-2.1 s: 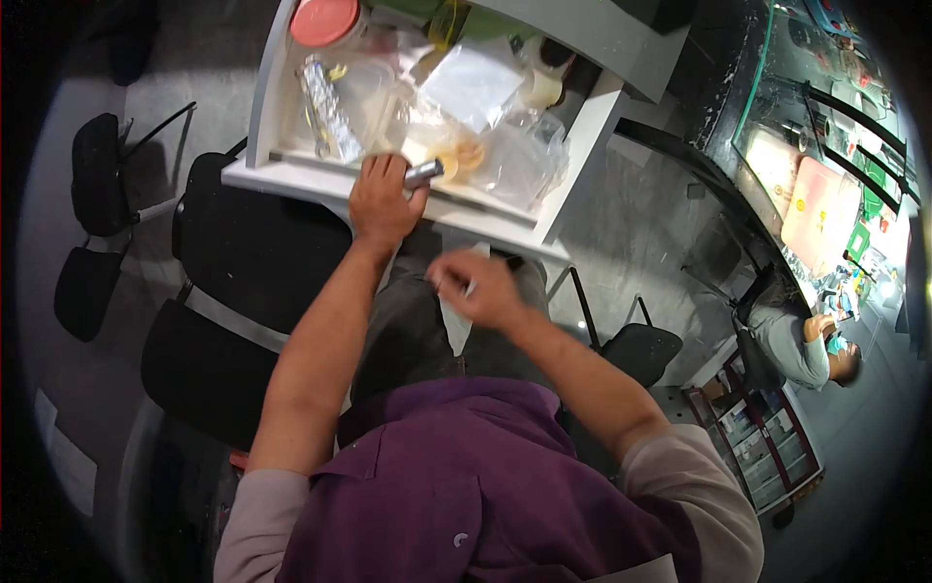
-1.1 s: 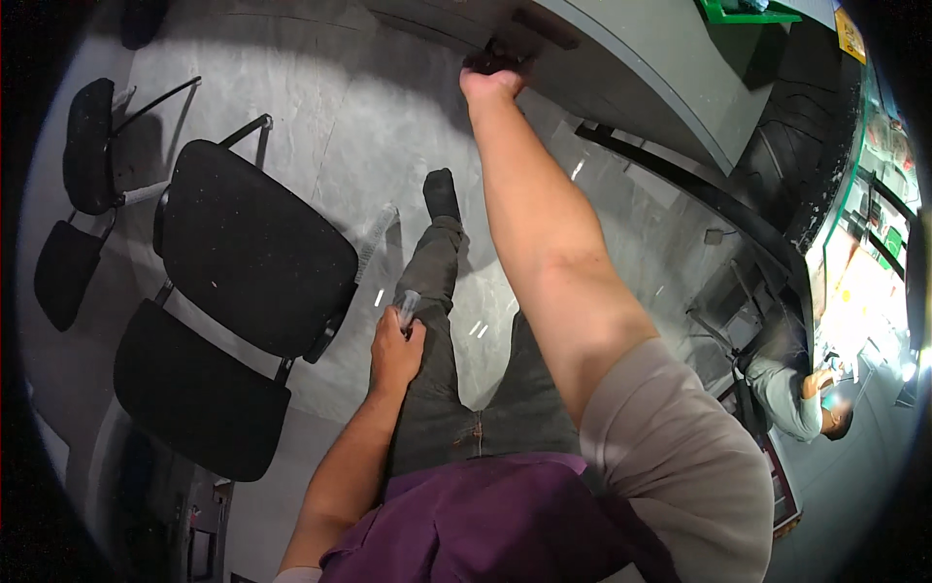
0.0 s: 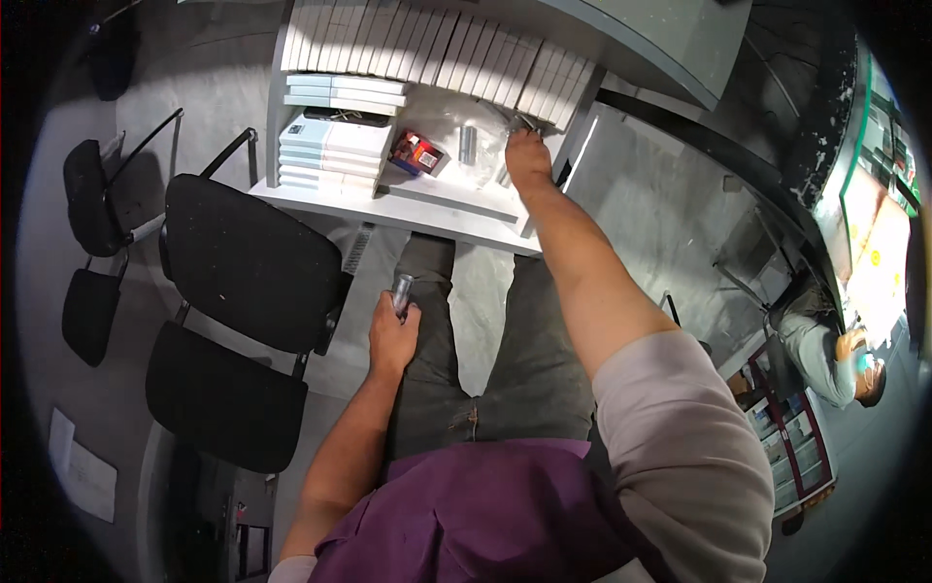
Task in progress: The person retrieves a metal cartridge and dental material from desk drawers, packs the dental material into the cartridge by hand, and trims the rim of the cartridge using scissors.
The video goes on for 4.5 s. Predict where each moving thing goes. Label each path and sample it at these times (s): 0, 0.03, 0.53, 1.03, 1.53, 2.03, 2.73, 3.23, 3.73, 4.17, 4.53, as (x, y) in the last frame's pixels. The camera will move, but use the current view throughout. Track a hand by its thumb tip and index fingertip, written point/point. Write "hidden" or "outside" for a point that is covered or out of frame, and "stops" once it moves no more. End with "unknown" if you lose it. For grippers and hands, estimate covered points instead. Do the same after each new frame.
metal cartridge tube: (400, 294) (398, 298) (400, 291) (396, 277) (587, 272) (847, 296) (886, 191) (905, 208) (911, 271) stops
small metal cartridge cap: hidden hidden hidden hidden (660, 314) (865, 341) hidden hidden hidden hidden hidden
plastic tub of pink granules: (883, 262) (883, 262) (883, 262) (883, 262) (883, 262) (883, 262) (892, 282) hidden hidden hidden hidden
left hand: (414, 302)/(400, 303) (412, 303)/(398, 305) (412, 299)/(396, 299) (402, 289)/(388, 288) (598, 289)/(580, 271) (840, 313)/(837, 300) (881, 231)/(871, 196) (904, 233)/(895, 208) unknown
right hand: (518, 142)/(527, 133) (515, 143)/(522, 135) (506, 149)/(508, 144) (498, 152)/(498, 154) (670, 311)/(655, 294) (869, 354)/(872, 321) (868, 219)/(864, 214) (856, 204)/(856, 198) unknown

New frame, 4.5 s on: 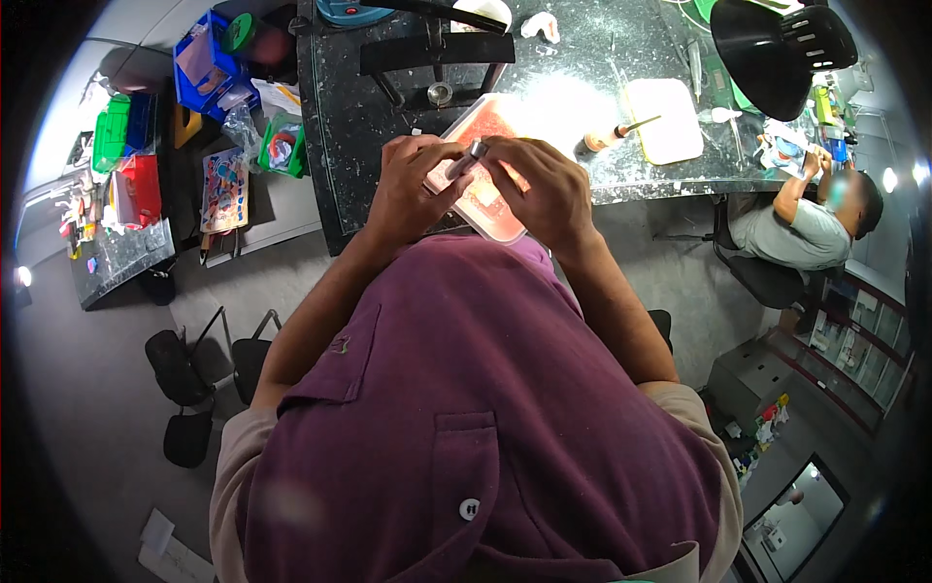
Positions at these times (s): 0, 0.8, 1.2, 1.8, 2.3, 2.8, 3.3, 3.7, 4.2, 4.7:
metal cartridge tube: (460, 165) (440, 141) (439, 154) (455, 153) (454, 156) (455, 153) (411, 140) (417, 139) (427, 149) (440, 159)
small metal cartridge cap: (478, 149) (474, 169) (472, 178) (474, 141) (477, 154) (479, 163) (480, 171) (498, 145) (525, 131) (530, 142)
plastic tub of pink granules: (497, 168) (497, 168) (497, 168) (497, 168) (497, 168) (497, 168) (488, 168) (495, 158) (503, 160) (519, 183)
left hand: (463, 174)/(459, 147) (448, 153)/(437, 130) (450, 163)/(447, 132) (460, 168)/(459, 137) (453, 167)/(450, 140) (457, 164)/(455, 136) (432, 149)/(429, 134) (434, 145)/(421, 141) (444, 153)/(434, 151) (461, 169)/(453, 170)
right hand: (495, 159)/(497, 148) (459, 177)/(462, 168) (483, 169)/(485, 159) (488, 153)/(489, 137) (496, 125)/(493, 118) (480, 187)/(478, 179) (478, 182)/(479, 163) (499, 150)/(512, 136) (509, 133)/(521, 133) (526, 141)/(535, 138)

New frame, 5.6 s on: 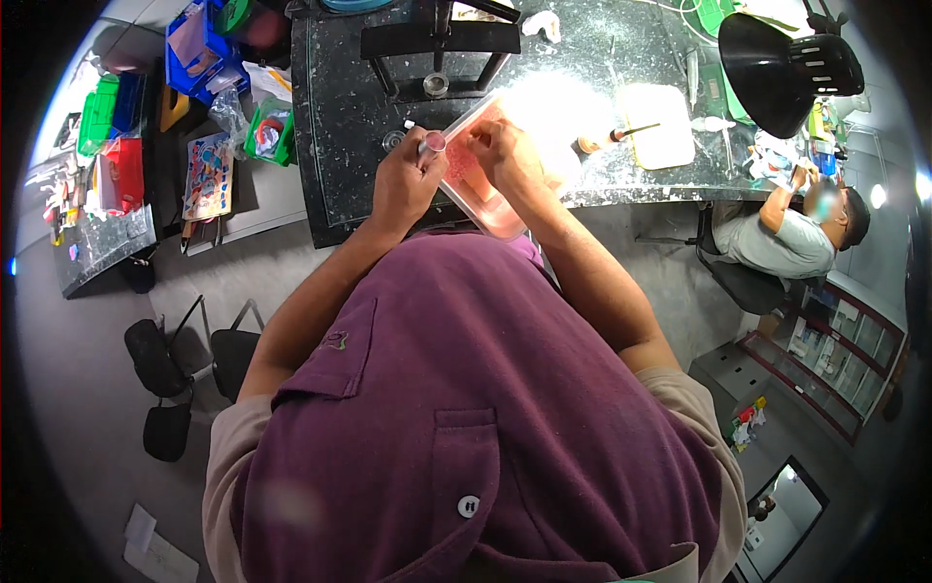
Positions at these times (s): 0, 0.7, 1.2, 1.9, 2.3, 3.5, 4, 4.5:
metal cartridge tube: (431, 149) (441, 159) (477, 163) (418, 143) (434, 154) (464, 156) stops
small metal cartridge cap: hidden (495, 150) (500, 147) (487, 171) (482, 181) (505, 140) (488, 143) hidden
left hand: (442, 146)/(437, 140) (458, 169)/(458, 137) (474, 175)/(479, 154) (427, 144)/(440, 126) (443, 157)/(442, 138) (468, 170)/(475, 131) stops
right hand: (469, 134)/(475, 127) (510, 140)/(498, 148) (513, 144)/(505, 145) (488, 122)/(498, 120) (475, 181)/(471, 174) (519, 132)/(506, 135) (504, 155)/(504, 137) (500, 201)/(506, 195)

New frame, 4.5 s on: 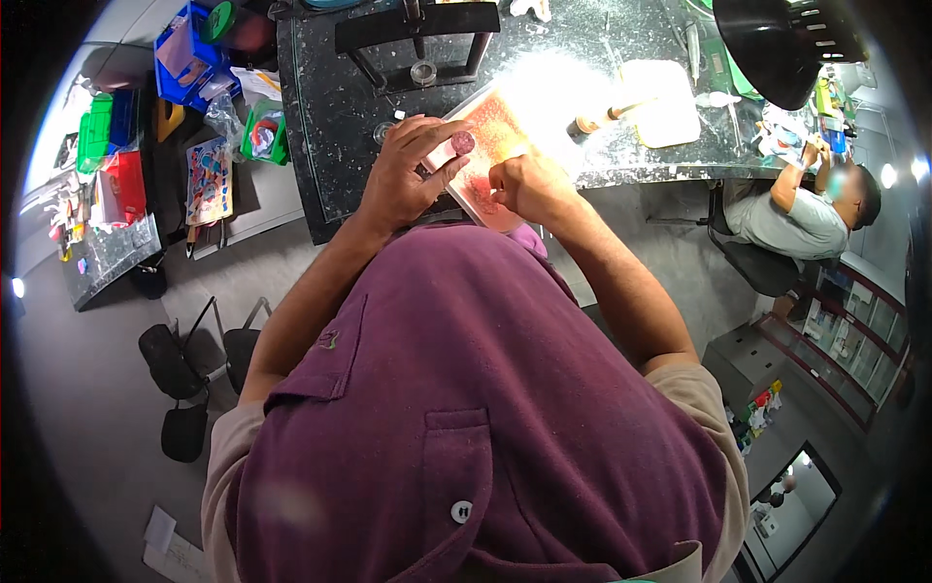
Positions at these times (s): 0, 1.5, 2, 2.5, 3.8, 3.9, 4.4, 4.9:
metal cartridge tube: (457, 147) (455, 142) (455, 141) (467, 137) (466, 157) (466, 159) (476, 159) (465, 149)
small metal cartridge cap: hidden (479, 116) (489, 112) (489, 125) (481, 152) (482, 153) (485, 158) (474, 146)
left hand: (460, 158)/(465, 122) (459, 156)/(460, 125) (456, 154)/(456, 123) (465, 151)/(469, 117) (480, 180)/(486, 166) (485, 186)/(486, 173) (491, 174)/(487, 154) (468, 160)/(476, 131)
right hand: (497, 187)/(503, 181) (493, 120)/(487, 115) (504, 113)/(494, 108) (495, 143)/(502, 119) (478, 154)/(495, 143) (467, 157)/(490, 149) (485, 151)/(445, 132) (485, 146)/(460, 136)

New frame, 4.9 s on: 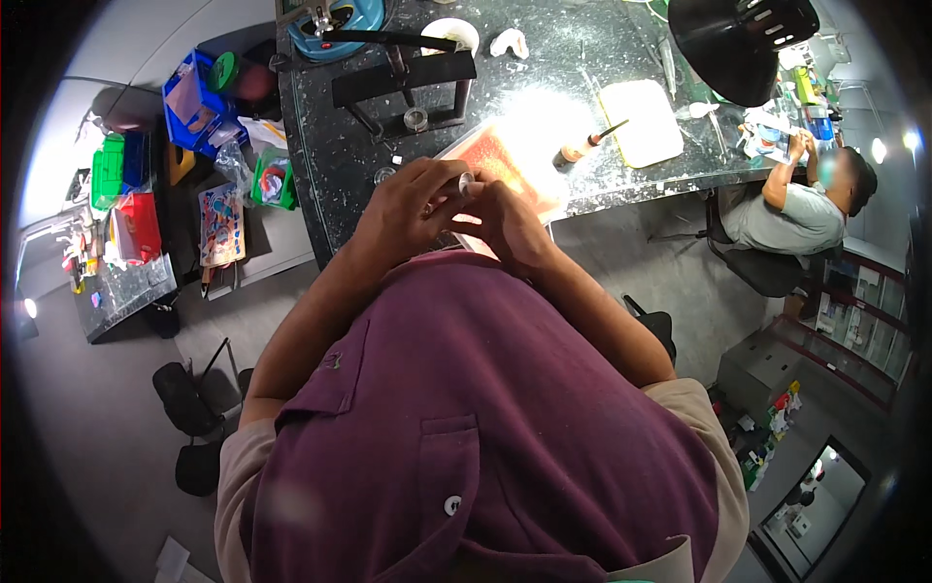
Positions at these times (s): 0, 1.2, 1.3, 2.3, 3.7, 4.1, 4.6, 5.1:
metal cartridge tube: (457, 187) (452, 203) (453, 202) (377, 195) (403, 177) (349, 246) (296, 328) (292, 313)
plastic tub of pink granules: (494, 185) (494, 185) (494, 185) (494, 185) (493, 187) (502, 202) (308, 263) (263, 265)
yellow plastic lid: (641, 122) (641, 122) (641, 122) (651, 163) (493, 181) (502, 197) (305, 258) (261, 265)
left hand: (461, 197)/(466, 169) (470, 200)/(473, 172) (470, 203)/(475, 175) (375, 194)/(386, 199) (434, 167)/(430, 174) (444, 185)/(444, 195) (310, 315)/(319, 310) (277, 297)/(284, 295)
right hand: (475, 182)/(453, 175) (470, 176)/(440, 174) (472, 179)/(441, 177) (659, 196)/(650, 205) (541, 202)/(533, 209) (562, 209)/(558, 199) (389, 222)/(382, 199) (339, 278)/(345, 264)

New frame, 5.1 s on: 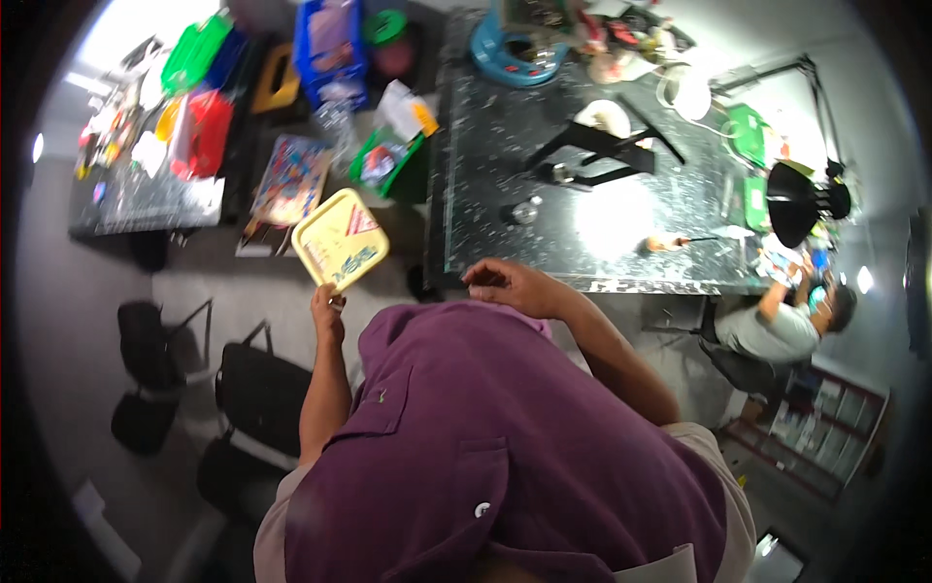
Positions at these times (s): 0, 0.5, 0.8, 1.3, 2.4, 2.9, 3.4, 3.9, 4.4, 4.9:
metal cartridge tube: (335, 302) hidden hidden hidden hidden hidden hidden outside outside outside
plastic tub of pink granules: (344, 242) (355, 223) (355, 223) (355, 223) (355, 223) hidden hidden hidden hidden hidden
yellow plastic lid: (341, 240) (347, 218) (347, 218) (347, 218) (347, 218) hidden hidden hidden hidden hidden
metal scissors: (747, 256) (747, 256) (747, 256) (747, 256) (693, 333) (514, 504) (534, 567) outside outside outside
left hand: (326, 280)/(332, 281) (302, 284)/(309, 284) (295, 322)/(299, 323) (325, 279)/(327, 287) (556, 262)/(556, 268) (584, 434)/(582, 434) (540, 578)/(536, 579) outside outside outside
right hand: (477, 288)/(471, 276) (741, 148)/(720, 146) (701, 156)/(688, 148) (729, 257)/(727, 261) (680, 337)/(677, 325) (495, 493)/(497, 479) (426, 558)/(436, 549) (431, 579)/(437, 568) outside outside

